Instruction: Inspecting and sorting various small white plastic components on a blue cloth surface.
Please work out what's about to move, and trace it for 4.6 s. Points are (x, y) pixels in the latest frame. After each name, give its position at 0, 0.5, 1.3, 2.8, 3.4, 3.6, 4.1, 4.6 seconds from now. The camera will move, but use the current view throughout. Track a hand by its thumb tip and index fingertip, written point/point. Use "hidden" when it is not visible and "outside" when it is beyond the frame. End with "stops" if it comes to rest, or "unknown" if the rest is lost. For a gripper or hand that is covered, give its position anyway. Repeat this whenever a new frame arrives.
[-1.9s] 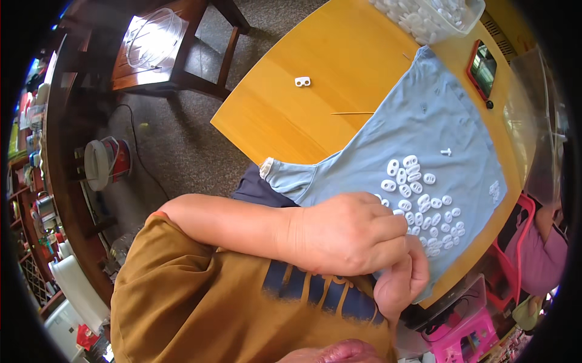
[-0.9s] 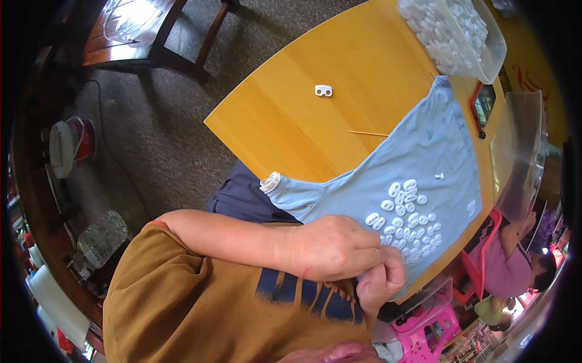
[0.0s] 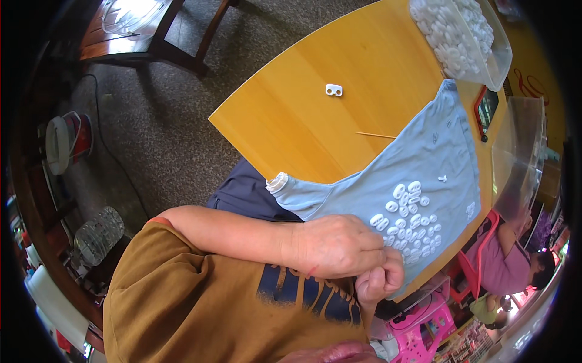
light blue cloth: (418, 181) (418, 181) (418, 181) (418, 181) (418, 181) (418, 181) (410, 205) (416, 216)
left hand: (362, 270)/(367, 259) (364, 265)/(379, 256) (377, 247)/(395, 248) (448, 218)/(458, 214) (463, 220)/(463, 215) (475, 218)/(474, 212) (479, 206)/(478, 205) (486, 206)/(489, 214)
right hand: (376, 271)/(375, 262) (378, 270)/(376, 260) (384, 283)/(388, 278) (385, 279)/(397, 281) stops

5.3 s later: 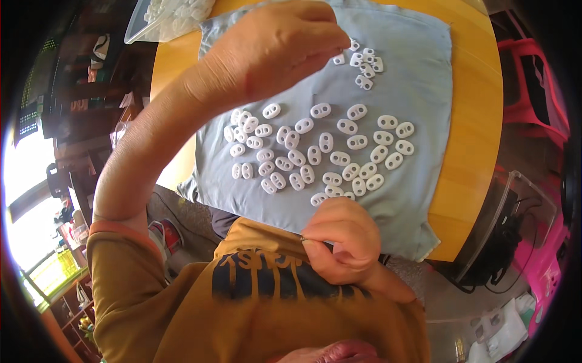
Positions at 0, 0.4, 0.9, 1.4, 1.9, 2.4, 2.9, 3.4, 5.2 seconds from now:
small metal spring: (303, 238) (305, 233) (307, 225) (316, 230) (278, 233) (273, 232) (270, 229) (274, 232) hidden
white cord lock plunger: hidden hidden hidden (285, 243) (251, 235) (251, 232) (253, 230) (254, 232) (260, 216)
left hand: (331, 51)/(350, 44) (331, 57)/(341, 49) (336, 57)/(333, 50) (271, 242)/(287, 227) (243, 236)/(253, 224) (246, 234)/(252, 223) (249, 232)/(250, 223) (252, 234)/(248, 231) (255, 220)/(262, 209)
right hand: (307, 235)/(310, 233) (309, 233)/(310, 228) (311, 227)/(312, 226) (322, 234)/(318, 233) (280, 238)/(276, 232) (275, 237)/(272, 230) (272, 232)/(269, 227) (272, 233)/(274, 226) (275, 218)/(274, 210)

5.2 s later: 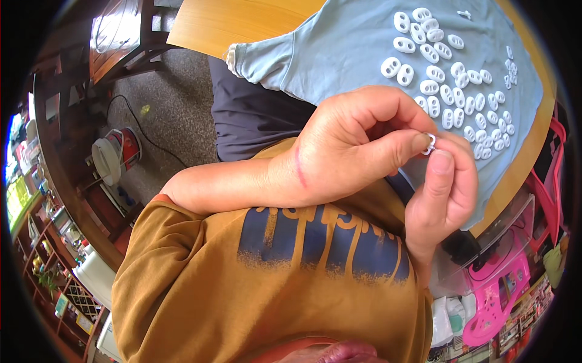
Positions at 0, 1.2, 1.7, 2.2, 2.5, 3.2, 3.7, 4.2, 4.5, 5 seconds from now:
small metal spring: hidden (377, 72) (409, 45) (518, 101) (532, 113) hidden hidden hidden hidden hidden
white cord lock plunger: (428, 143) (360, 70) (385, 44) (503, 94) (522, 115) (523, 113) (519, 130) (515, 136) (508, 141) (499, 136)
white oval cord lock housing: hidden (397, 72) (449, 54) (524, 99) (535, 111) (532, 110) (537, 126) (531, 130) (525, 132) (515, 128)
left hand: (422, 146)/(427, 134) (344, 63)/(358, 56) (362, 34)/(374, 31) (490, 81)/(499, 67) (513, 103)/(515, 86) (523, 102)/(519, 70) (508, 144)/(517, 78) (506, 153)/(517, 86) (500, 156)/(513, 92) (495, 147)/(498, 75)
right hand: (439, 153)/(434, 141) (405, 82)/(403, 55) (477, 60)/(447, 30) (538, 125)/(529, 78) (537, 138)/(541, 95) (529, 130)/(542, 94) (521, 153)/(541, 95) (513, 164)/(537, 102) (521, 151)/(538, 108) (515, 144)/(528, 103)

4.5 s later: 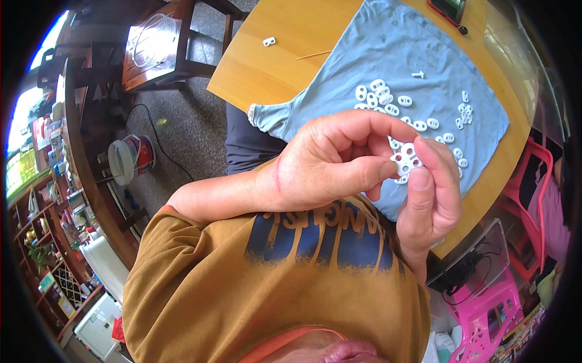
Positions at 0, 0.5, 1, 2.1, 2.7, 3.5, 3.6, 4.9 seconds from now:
small metal spring: hidden hidden hidden (399, 163) (405, 159) (402, 143) (402, 141) (401, 146)
white cord lock plunger: (398, 162) (395, 161) (400, 154) (391, 161) (393, 158) (391, 141) (392, 138) (391, 144)
white oval cord lock housing: (411, 156) (407, 155) (412, 148) (407, 149) (412, 145) stops
left hand: (388, 170)/(408, 135) (388, 166)/(401, 127) (395, 158)/(399, 124) (384, 165)/(389, 142) (379, 168)/(392, 144) (379, 147)/(388, 139) (381, 145)/(387, 136) (389, 147)/(388, 146)
right hand: (413, 167)/(419, 140) (412, 165)/(415, 139) (417, 162)/(419, 137) (410, 162)/(415, 139) (419, 156)/(418, 134) (427, 154)/(422, 130) (428, 155)/(422, 130) (416, 158)/(423, 136)

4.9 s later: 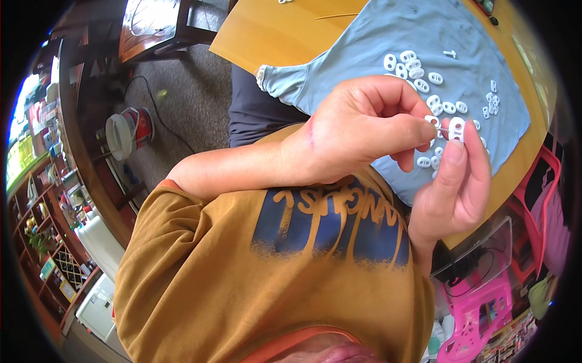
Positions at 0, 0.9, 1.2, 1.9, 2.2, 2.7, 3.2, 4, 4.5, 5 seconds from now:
white cord lock plunger: (433, 125) (431, 126) (431, 127) (435, 144) (437, 153) (435, 156) (438, 158) hidden hidden hidden
white oval cord lock housing: (457, 131) (445, 124) (445, 126) (446, 139) (448, 149) (443, 154) (443, 157) hidden hidden hidden
left hand: (431, 129)/(428, 127) (429, 126)/(435, 117) (430, 138)/(437, 111) (429, 144)/(444, 120) (419, 161)/(444, 130) (422, 167)/(439, 138) (418, 167)/(434, 144) outside outside outside
right hand: (455, 146)/(465, 121) (451, 141)/(454, 116) (451, 144)/(451, 118) (441, 158)/(454, 125) (437, 170)/(452, 129) (445, 170)/(442, 129) (445, 183)/(445, 129) (432, 152)/(452, 129) (437, 147)/(443, 130) (435, 144)/(439, 130)

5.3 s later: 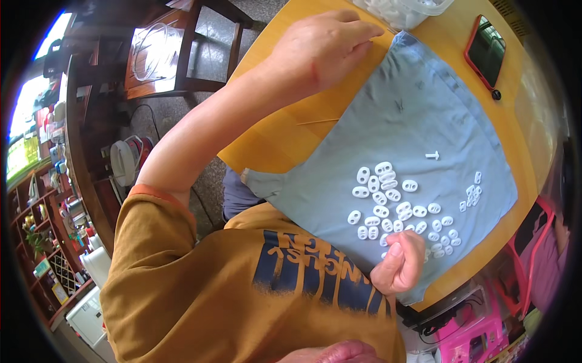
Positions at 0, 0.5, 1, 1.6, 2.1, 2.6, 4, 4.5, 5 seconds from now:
small metal spring: hidden hidden hidden (392, 248) (392, 268) (393, 264) (414, 278) stops
white cord lock plunger: hidden hidden (463, 204) (463, 204) (463, 204) hidden (407, 284) (403, 286) (403, 285)
left hand: (363, 43)/(375, 33) (374, 40)/(388, 32) (363, 34)/(352, 25) (388, 258)/(391, 234) (420, 231)/(420, 225) (456, 195)/(458, 190) (401, 282)/(410, 269) (399, 283)/(404, 275) (399, 282)/(403, 274)
right hand: (398, 244)/(402, 232) (396, 241)/(400, 230) (395, 240)/(401, 231) (383, 260)/(396, 252) (391, 268)/(399, 268) (392, 263)/(401, 267) (414, 281)/(413, 276) (412, 282)/(411, 273) (414, 285)/(410, 271)

